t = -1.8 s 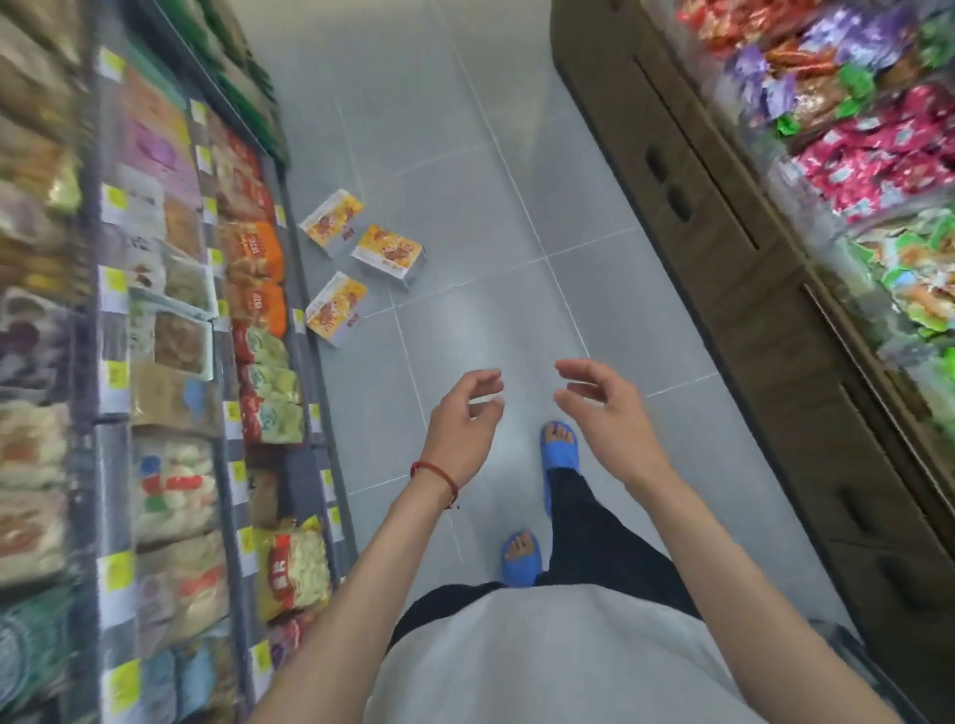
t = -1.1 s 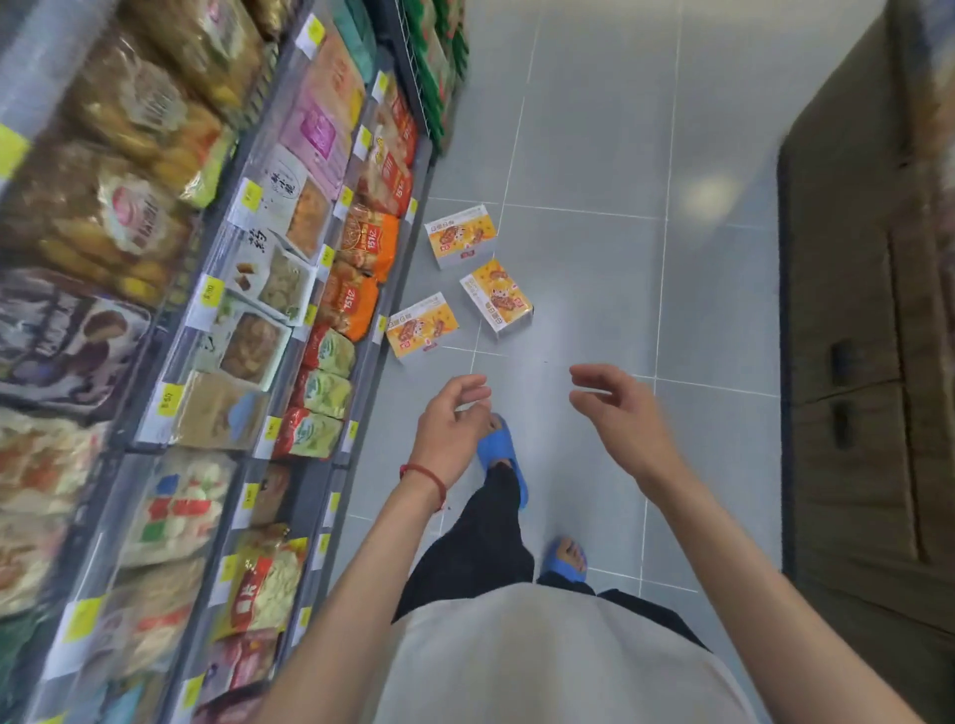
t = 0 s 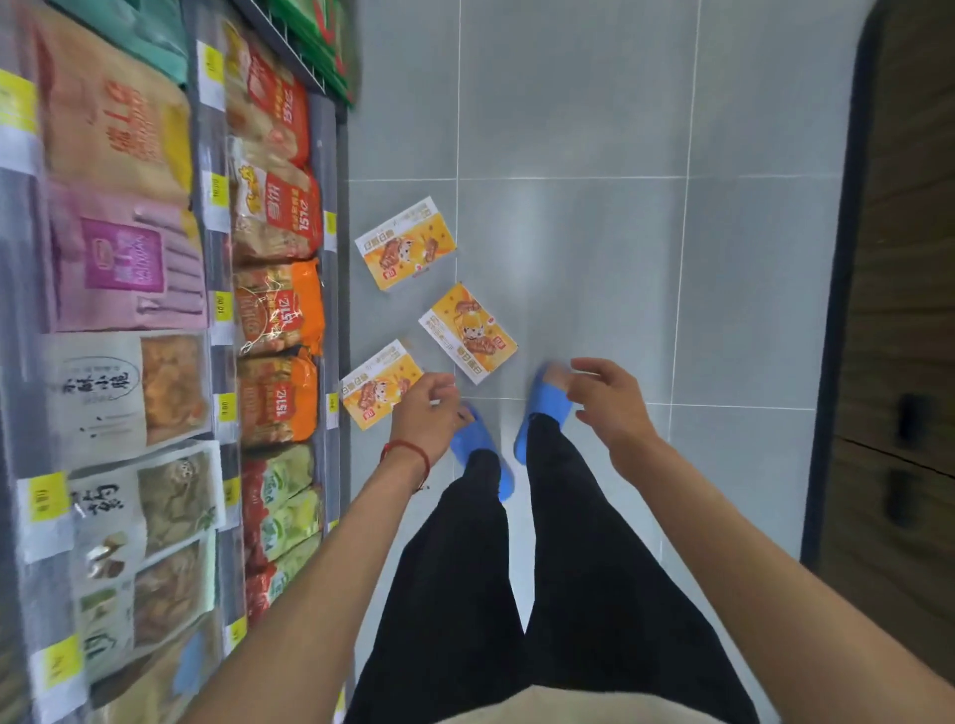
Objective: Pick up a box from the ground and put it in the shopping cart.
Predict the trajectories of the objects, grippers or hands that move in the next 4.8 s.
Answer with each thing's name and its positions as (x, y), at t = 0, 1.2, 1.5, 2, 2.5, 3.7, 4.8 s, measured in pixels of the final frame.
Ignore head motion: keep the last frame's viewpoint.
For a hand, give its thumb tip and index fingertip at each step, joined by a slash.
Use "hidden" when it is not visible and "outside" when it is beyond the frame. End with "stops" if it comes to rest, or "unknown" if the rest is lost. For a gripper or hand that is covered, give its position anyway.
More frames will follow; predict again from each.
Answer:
yellow and white snack box: (469, 333) (472, 334) (473, 336) (505, 348) (526, 354) (570, 638) outside
left hand: (449, 392)/(456, 382) (479, 292)/(453, 295) (472, 297)/(448, 299) (477, 329)/(456, 324) (496, 337)/(457, 312) (538, 629)/(571, 507) outside
right hand: (572, 384)/(570, 365) (517, 336)/(510, 353) (510, 342)/(504, 349) (530, 350)/(557, 349) (560, 362)/(603, 335) (587, 703)/outside outside

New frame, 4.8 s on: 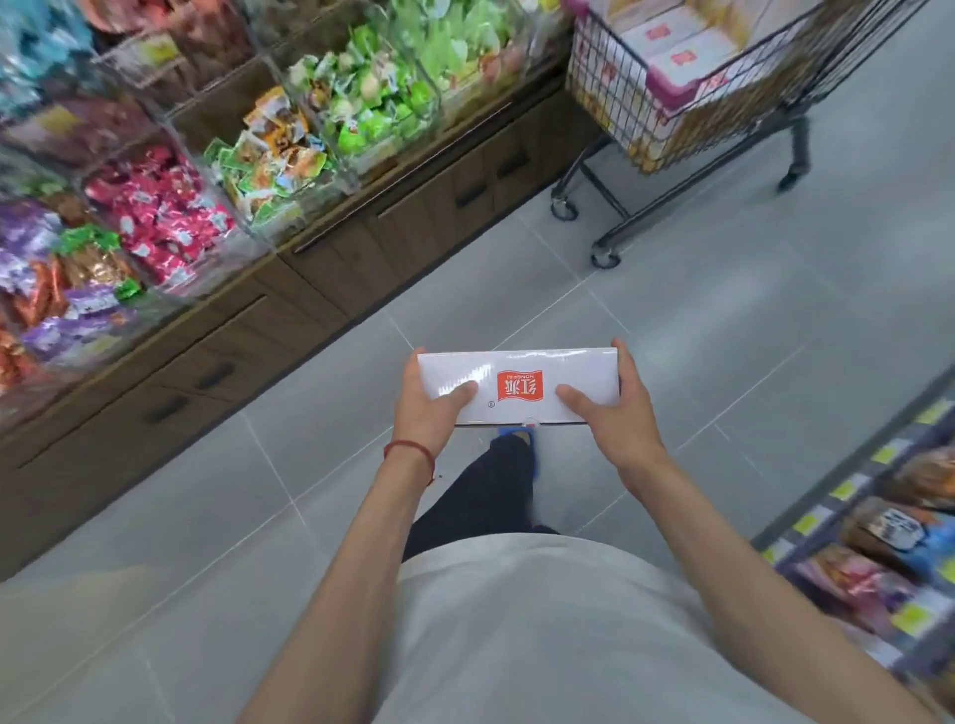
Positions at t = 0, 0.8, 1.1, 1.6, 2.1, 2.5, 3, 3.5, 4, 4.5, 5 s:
yellow and white snack box: (518, 385) (667, 86) outside outside outside outside outside outside stops
left hand: (474, 382)/(443, 358) (642, 46)/(602, 26) outside outside outside outside outside outside outside (716, 6)/(692, 18) (750, 153)/(727, 159)
right hand: (561, 388)/(614, 340) (724, 63)/(785, 31) outside outside outside outside outside outside outside outside (768, 96)/(738, 98)

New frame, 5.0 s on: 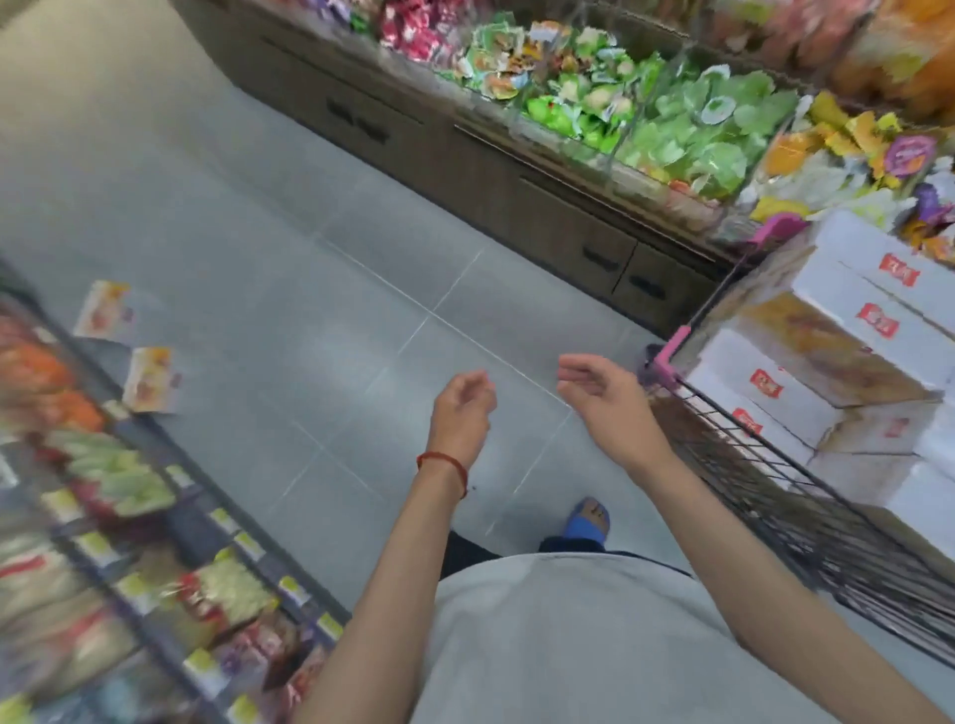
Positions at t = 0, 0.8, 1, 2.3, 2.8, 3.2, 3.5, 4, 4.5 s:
yellow and white snack box: (152, 379) (152, 379) (152, 379) (152, 379) (152, 379) (152, 379) (152, 379) (151, 376) (127, 345)
left hand: (489, 386)/(490, 373) (126, 387)/(134, 377) (84, 342)/(89, 334) outside outside/(7, 321) unknown
right hand: (563, 391)/(558, 366) (184, 345)/(178, 331) (137, 291)/(131, 282) outside (9, 260)/(16, 269) (100, 314)/(105, 318) (143, 339)/(155, 333) (159, 360)/(160, 354) (118, 323)/(150, 323)

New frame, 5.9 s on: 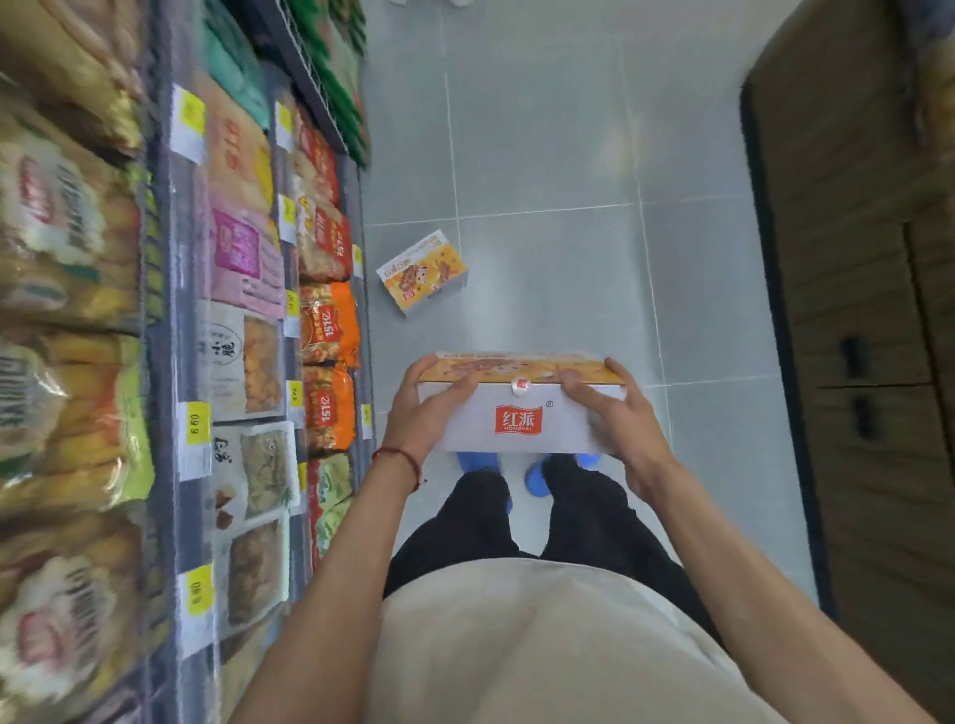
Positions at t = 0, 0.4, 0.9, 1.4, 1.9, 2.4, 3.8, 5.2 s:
yellow and white snack box: (519, 403) (671, 532) outside outside outside outside outside outside
left hand: (478, 377)/(447, 359) (656, 468)/(611, 423) outside outside outside outside outside outside
right hand: (565, 384)/(598, 358) (725, 537)/(733, 519) outside outside outside outside outside outside

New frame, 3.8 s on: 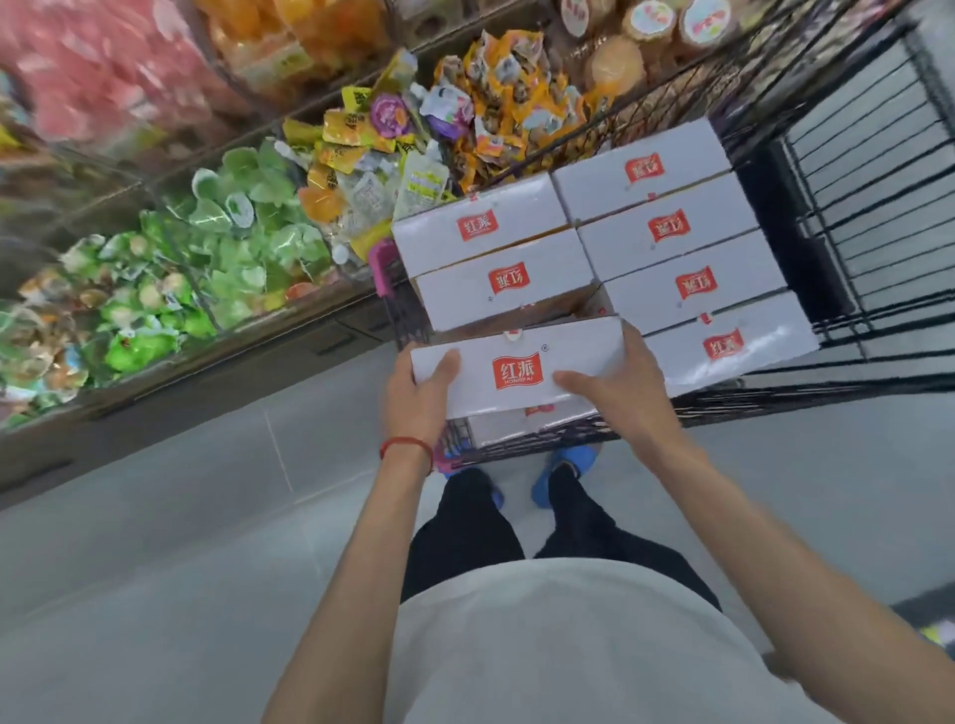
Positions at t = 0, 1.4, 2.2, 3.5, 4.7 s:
yellow and white snack box: (518, 369) (525, 336) (531, 352) hidden hidden
left hand: (450, 355)/(439, 349) (470, 337)/(462, 335) (450, 470)/(434, 455) outside outside
right hand: (555, 371)/(596, 320) (559, 371)/(586, 330) (548, 397)/(532, 369) outside outside

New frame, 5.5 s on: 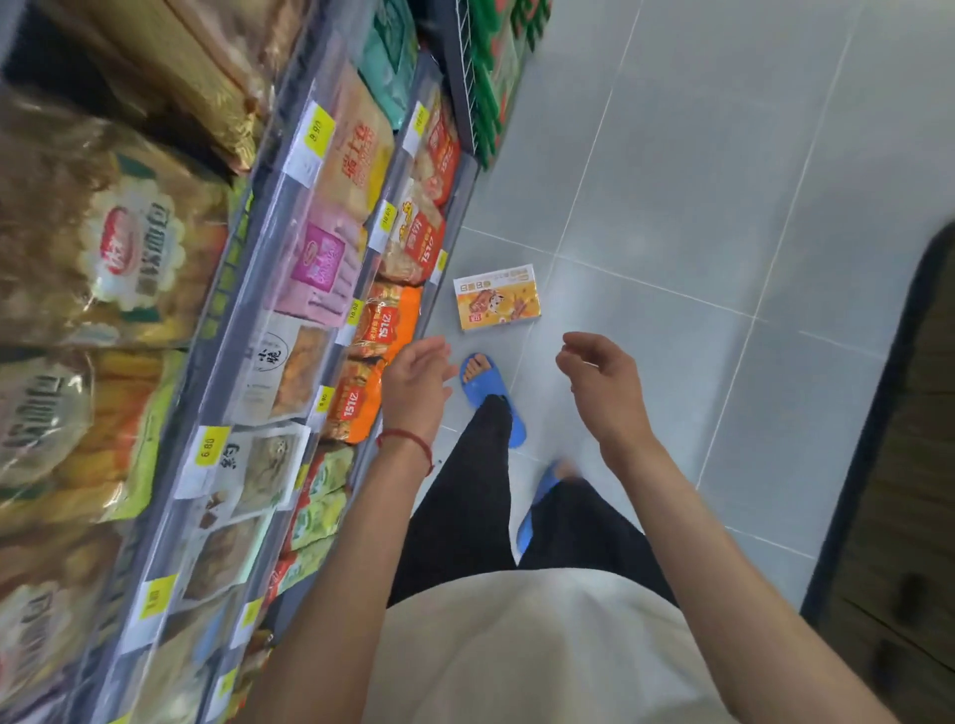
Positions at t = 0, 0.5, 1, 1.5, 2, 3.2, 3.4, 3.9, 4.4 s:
yellow and white snack box: (497, 299) (497, 299) (497, 299) (498, 298) (499, 301) (563, 269) (578, 258) (597, 313) (672, 518)
left hand: (442, 355)/(447, 342) (472, 288)/(478, 283) (491, 323)/(487, 317) (482, 307)/(461, 326) (475, 311)/(468, 319) (512, 257)/(496, 270) (528, 234)/(504, 221) (563, 276)/(543, 235) (683, 460)/(675, 409)
right hand: (568, 356)/(566, 337) (567, 283)/(563, 276) (557, 312)/(556, 319) (525, 300)/(535, 301) (527, 310)/(535, 312) (601, 252)/(625, 243) (626, 243)/(663, 225) (644, 324)/(698, 312) (710, 576)/(764, 588)

